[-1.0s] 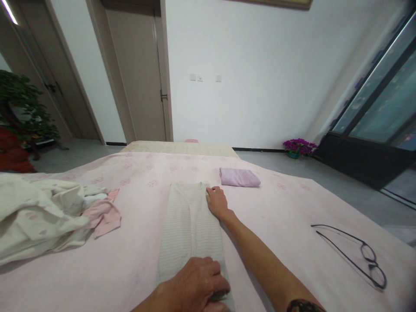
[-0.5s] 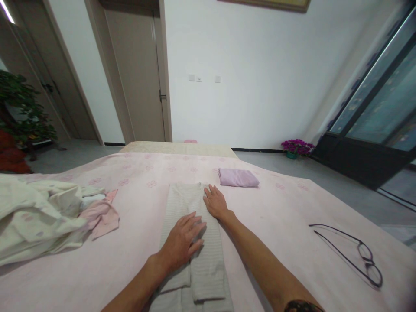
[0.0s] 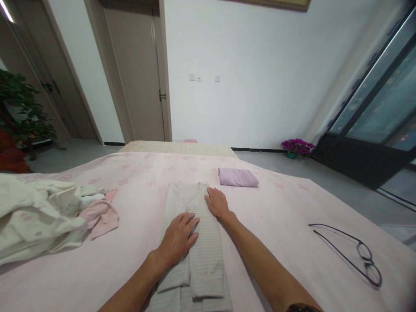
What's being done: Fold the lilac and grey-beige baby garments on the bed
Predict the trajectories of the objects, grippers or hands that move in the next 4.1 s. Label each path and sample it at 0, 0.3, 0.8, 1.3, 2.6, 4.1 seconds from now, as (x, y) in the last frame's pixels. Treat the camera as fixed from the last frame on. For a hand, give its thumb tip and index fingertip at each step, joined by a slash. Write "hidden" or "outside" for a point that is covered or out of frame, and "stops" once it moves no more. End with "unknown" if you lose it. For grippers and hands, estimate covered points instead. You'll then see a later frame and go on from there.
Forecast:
left hand: (195, 233)/(200, 220) (193, 229)/(197, 222) (191, 229)/(194, 227) (190, 229)/(194, 227) (175, 224)/(181, 222) (182, 232)/(187, 218)
right hand: (207, 195)/(207, 188) (205, 197)/(206, 188) (203, 199)/(203, 190) (201, 208)/(202, 194) (199, 243)/(196, 224) (200, 241)/(196, 224)

